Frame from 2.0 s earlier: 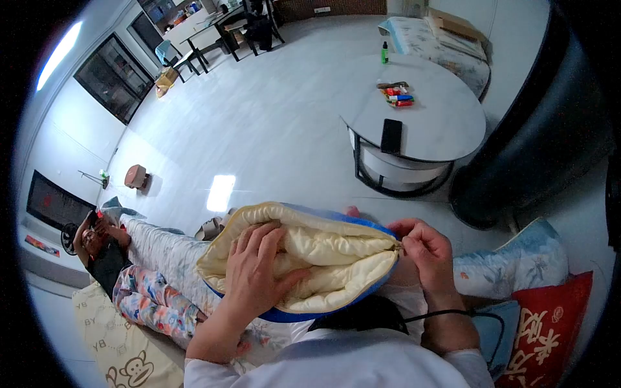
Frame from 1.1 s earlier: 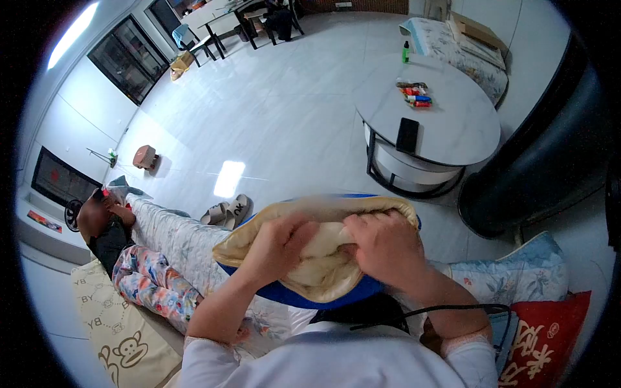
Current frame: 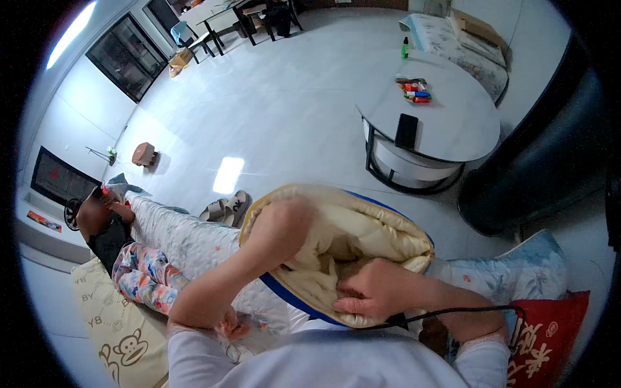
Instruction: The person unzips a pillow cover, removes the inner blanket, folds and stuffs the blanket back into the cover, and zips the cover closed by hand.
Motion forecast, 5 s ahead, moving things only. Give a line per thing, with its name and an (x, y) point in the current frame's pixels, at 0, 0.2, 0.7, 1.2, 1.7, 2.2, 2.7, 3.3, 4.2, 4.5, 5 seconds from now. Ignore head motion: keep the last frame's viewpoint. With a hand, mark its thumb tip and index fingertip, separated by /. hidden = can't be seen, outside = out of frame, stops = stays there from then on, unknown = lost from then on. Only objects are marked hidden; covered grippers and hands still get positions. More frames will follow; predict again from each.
blue printed pillow cover: (335, 254) (339, 252) (343, 263) (354, 258) (373, 237) (397, 200) (402, 220) (422, 233) (400, 232) (396, 233) (394, 236)
left hand: (307, 215)/(298, 215) (320, 237)/(317, 212) (287, 231)/(294, 219) (357, 270)/(341, 274) (358, 255)/(357, 211) (335, 221)/(324, 188) (338, 225)/(345, 226) (401, 288)/(414, 250) (335, 280)/(337, 258) (331, 283)/(330, 272) (334, 287)/(328, 273)
right hand: (342, 308)/(344, 292) (336, 287)/(345, 266) (357, 324)/(356, 314) unknown

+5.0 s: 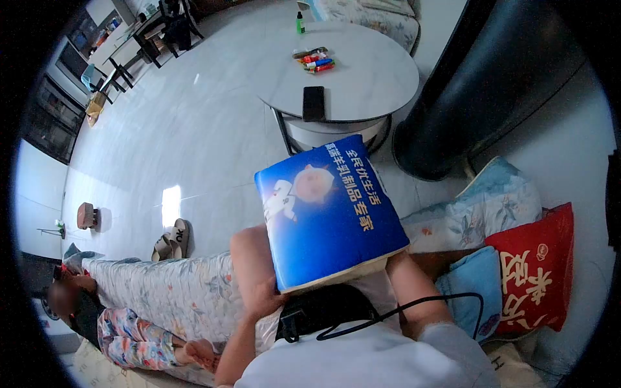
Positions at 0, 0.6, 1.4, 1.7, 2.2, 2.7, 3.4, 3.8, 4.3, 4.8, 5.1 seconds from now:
blue printed pillow cover: (330, 215) (326, 215) (302, 217) (299, 220) (285, 238) (286, 241) (297, 221) (302, 220) stops
cream quilted blanket: hidden hidden hidden (322, 251) (309, 270) (290, 276) (309, 263) (312, 265) stops
left hand: (286, 289)/(275, 276) (287, 269)/(288, 261) (261, 287)/(256, 297) (257, 286)/(256, 298) (194, 307)/(198, 318) (241, 292)/(225, 273) (299, 274)/(289, 263) (302, 275)/(295, 268) stops

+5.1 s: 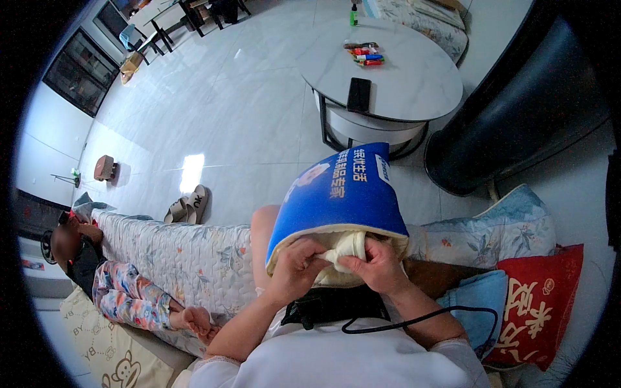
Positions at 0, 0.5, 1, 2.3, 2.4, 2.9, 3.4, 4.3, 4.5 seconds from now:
blue printed pillow cover: (341, 202) (340, 202) (345, 196) (314, 211) (313, 213) (301, 214) (306, 214) stops
cream quilted blanket: (342, 252) (342, 250) (356, 236) (335, 257) (332, 261) (325, 258) (332, 258) stops
left hand: (327, 262)/(324, 253) (324, 261)/(317, 250) (298, 258)/(285, 230) (265, 280)/(273, 254) (273, 286)/(284, 260) (264, 285)/(273, 259) stops
right hand: (340, 261)/(339, 248) (357, 247)/(346, 236) (406, 221)/(400, 195) (365, 236)/(356, 218) (360, 227)/(357, 212) (359, 256)/(355, 241) outside/(429, 380) outside outside

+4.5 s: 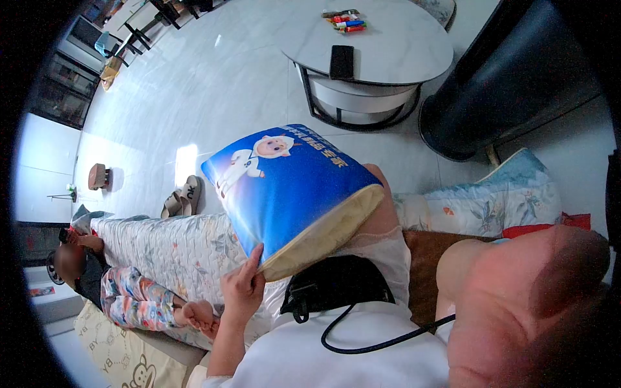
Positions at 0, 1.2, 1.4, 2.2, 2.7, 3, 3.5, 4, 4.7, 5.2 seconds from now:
blue printed pillow cover: (290, 195) (292, 194) (291, 194) (292, 193) (292, 193) (292, 192) (291, 193) (280, 195) (269, 209) (282, 191)
cream quilted blanket: (324, 238) (326, 237) (326, 237) (326, 236) (326, 236) (326, 236) (325, 235) (313, 229) (346, 233) (333, 219)
left hand: (255, 274)/(259, 246) (255, 274)/(259, 245) (256, 274)/(259, 244) (255, 273)/(260, 244) (255, 273)/(261, 243) (255, 273)/(259, 244) (256, 272)/(257, 242) (255, 260)/(249, 267) (294, 290)/(272, 302) (262, 250)/(272, 259)
right hand: outside outside outside outside outside outside (438, 376)/(428, 378) (290, 275)/(283, 261) (299, 295)/(285, 280) (283, 251)/(269, 231)

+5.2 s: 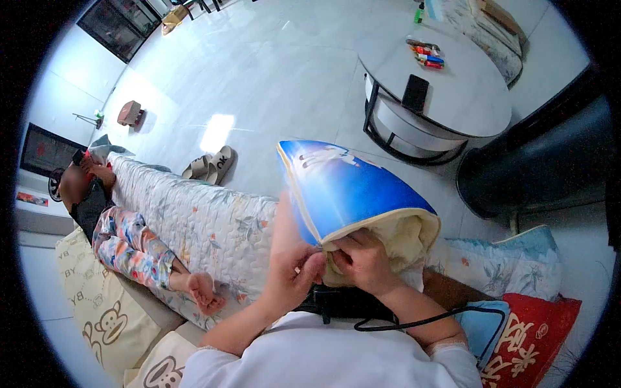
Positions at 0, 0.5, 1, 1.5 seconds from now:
blue printed pillow cover: (354, 202) (355, 203) (357, 202) (370, 212)
cream quilted blanket: (393, 242) (393, 248) (397, 245) (417, 253)
left hand: (319, 252)/(324, 263) (324, 266)/(316, 269) (328, 268)/(318, 270) (331, 250)/(332, 241)
right hand: (332, 257)/(327, 235) (329, 264)/(326, 249) (325, 252)/(326, 252) (350, 273)/(353, 277)

